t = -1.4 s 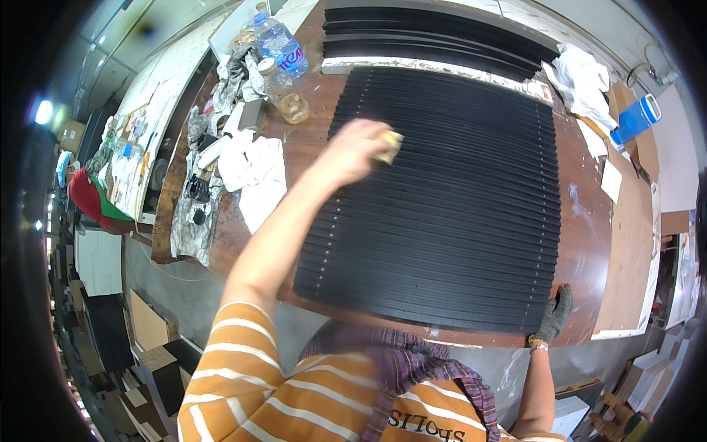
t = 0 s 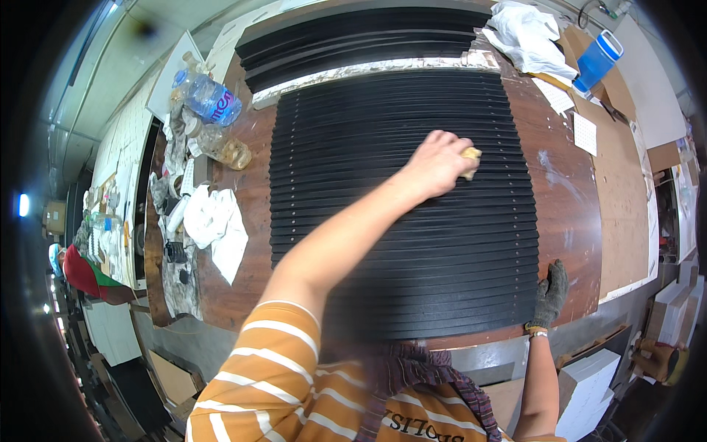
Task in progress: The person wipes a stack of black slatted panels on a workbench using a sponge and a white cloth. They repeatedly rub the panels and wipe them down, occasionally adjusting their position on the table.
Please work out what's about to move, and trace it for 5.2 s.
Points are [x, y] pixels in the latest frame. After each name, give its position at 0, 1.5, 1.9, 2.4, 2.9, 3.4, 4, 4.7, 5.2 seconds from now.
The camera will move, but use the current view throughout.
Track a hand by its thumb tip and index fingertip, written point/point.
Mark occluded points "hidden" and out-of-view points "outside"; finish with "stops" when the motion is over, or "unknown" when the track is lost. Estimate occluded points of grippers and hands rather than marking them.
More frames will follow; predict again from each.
yellow sponge: [470, 162] [337, 119] [375, 110] [249, 171] [181, 281] stops
white wiping cloth: [217, 229] [217, 229] [217, 229] [217, 229] [217, 229] [219, 224] [392, 251] [452, 253] [384, 257]
left hand: [448, 169]/[475, 163] [321, 129]/[339, 116] [357, 120]/[374, 110] [255, 179]/[261, 166] [193, 283]/[187, 277] [232, 222]/[222, 204] [478, 255]/[492, 239] [435, 264]/[448, 261] [407, 279]/[417, 267]
right hand: [546, 281]/[552, 266] [546, 282]/[553, 266] [545, 284]/[553, 266] [547, 278]/[556, 263] [573, 269]/[575, 260] [552, 304]/[567, 289] [518, 221]/[528, 192] [506, 214]/[516, 182] [510, 211]/[518, 181]

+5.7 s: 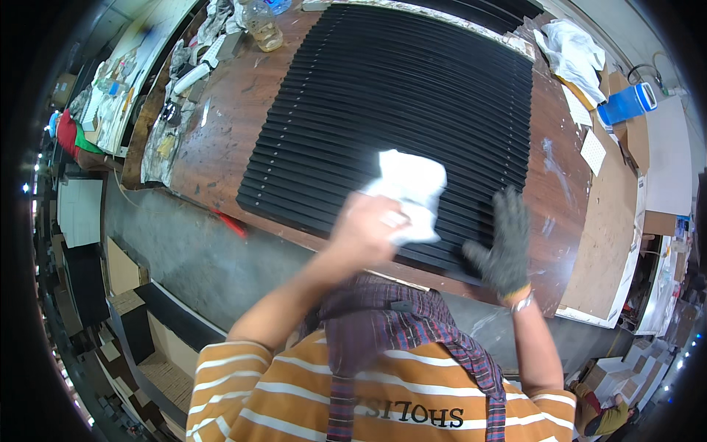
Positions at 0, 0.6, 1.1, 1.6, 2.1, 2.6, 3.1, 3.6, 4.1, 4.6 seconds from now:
yellow sponge: [167, 146] [167, 146] [168, 146] [424, 145] [356, 124] [430, 143] [453, 161] [466, 109] [402, 74] [434, 107]
white wiping cloth: [407, 196] [240, 167] stops
left hand: [387, 237]/[403, 226] [208, 124]/[206, 115] [176, 145]/[168, 145] [409, 157]/[425, 138] [334, 130]/[357, 125] [399, 134]/[419, 147] [413, 142]/[428, 159] [436, 97]/[458, 107] [381, 69]/[388, 74] [424, 107]/[427, 113]
right hand: [467, 244]/[499, 194] [481, 241]/[504, 213] [482, 245]/[506, 217] [472, 241]/[500, 215] unknown

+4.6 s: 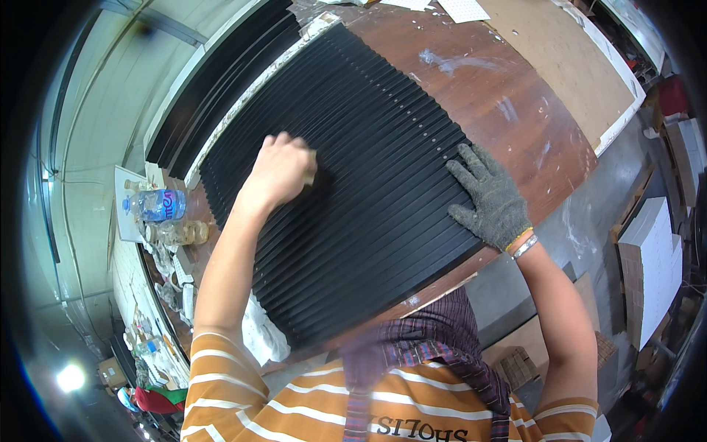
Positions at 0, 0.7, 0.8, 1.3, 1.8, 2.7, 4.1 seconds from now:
yellow sponge: [309, 168] [221, 238] [264, 192] [391, 91] [386, 92] [209, 203] [310, 133]
left hand: [313, 167]/[321, 167] [227, 245]/[230, 230] [266, 203]/[272, 187] [380, 107]/[395, 91] [377, 114]/[394, 103] [215, 216]/[216, 204] [309, 152]/[316, 133]
right hand: [457, 208]/[455, 163] [466, 203]/[459, 160] [465, 203]/[458, 160] [458, 213]/[456, 165] [459, 185]/[462, 137] [432, 122]/[431, 92] [440, 114]/[435, 89]

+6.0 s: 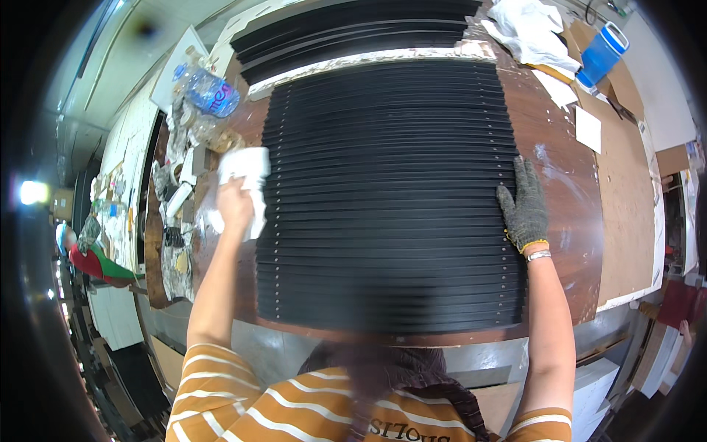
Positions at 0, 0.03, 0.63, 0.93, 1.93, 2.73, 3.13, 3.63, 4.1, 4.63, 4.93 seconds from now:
white wiping cloth: [243, 188] [240, 193] [292, 135] [422, 121] [381, 78] [274, 103] [438, 151] [267, 152] [320, 175] stops
left hand: [269, 175]/[276, 162] [243, 173]/[249, 161] [291, 129]/[292, 113] [406, 141]/[428, 121] [368, 95]/[390, 79] [275, 105]/[273, 97] [437, 124]/[434, 122] [265, 127]/[270, 117] [344, 179]/[352, 154] [182, 259]/[174, 258] [183, 262]/[175, 268]
right hand: [502, 190]/[520, 160] [501, 190]/[520, 160] [494, 193]/[516, 162] [492, 197]/[513, 166] [481, 115]/[497, 97] [493, 117]/[505, 98] [494, 116]/[504, 93] [491, 115]/[505, 94] [495, 113]/[508, 97] [503, 111]/[512, 99] [498, 116]/[510, 102]

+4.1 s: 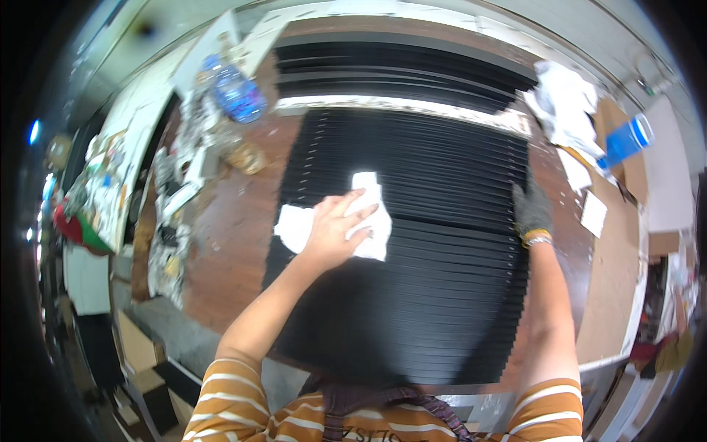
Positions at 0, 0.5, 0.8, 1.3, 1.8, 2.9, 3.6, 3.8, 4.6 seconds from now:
yellow sponge: [172, 266] [174, 260] [165, 266] [449, 115] [448, 119] [502, 127] [303, 116] [418, 117] [417, 117]
left hand: [366, 230]/[379, 208] [173, 259]/[164, 256] [172, 262]/[163, 265] [435, 129]/[449, 115] [429, 124]/[443, 121] [482, 131]/[493, 125] [292, 124]/[300, 116] [390, 122]/[406, 114] [401, 121]/[404, 119]

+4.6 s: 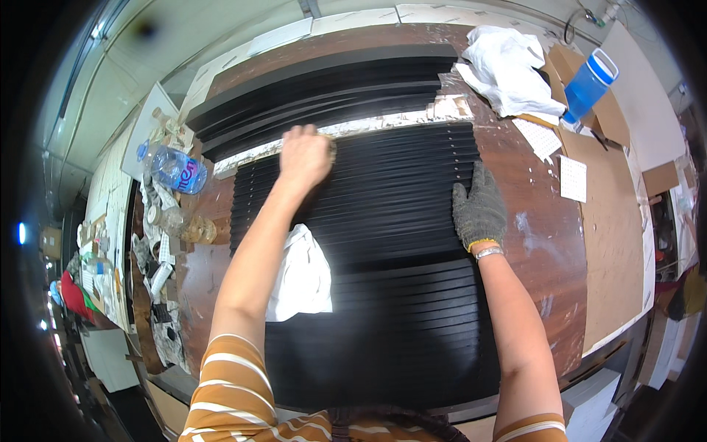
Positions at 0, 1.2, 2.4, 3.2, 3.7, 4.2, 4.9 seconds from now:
yellow sponge: [329, 148] [203, 235] [171, 340] [171, 340] hidden hidden hidden
white wiping cloth: [302, 278] [302, 278] [226, 244] [425, 162] [242, 163] [257, 183] [288, 222]
batch of black slats with drilled holes: [362, 260] [362, 260] [362, 260] [362, 260] [382, 234] [409, 242] [388, 249]
left hand: [324, 153]/[329, 148] [210, 245]/[210, 231] [235, 227]/[232, 211] [467, 145]/[471, 142] [259, 151]/[254, 144] unknown
right hand: [460, 187]/[482, 165] [466, 181]/[485, 160] [467, 226]/[480, 194] [457, 231]/[475, 199] [440, 233]/[464, 198] [399, 319]/[427, 274] [405, 303]/[434, 263]

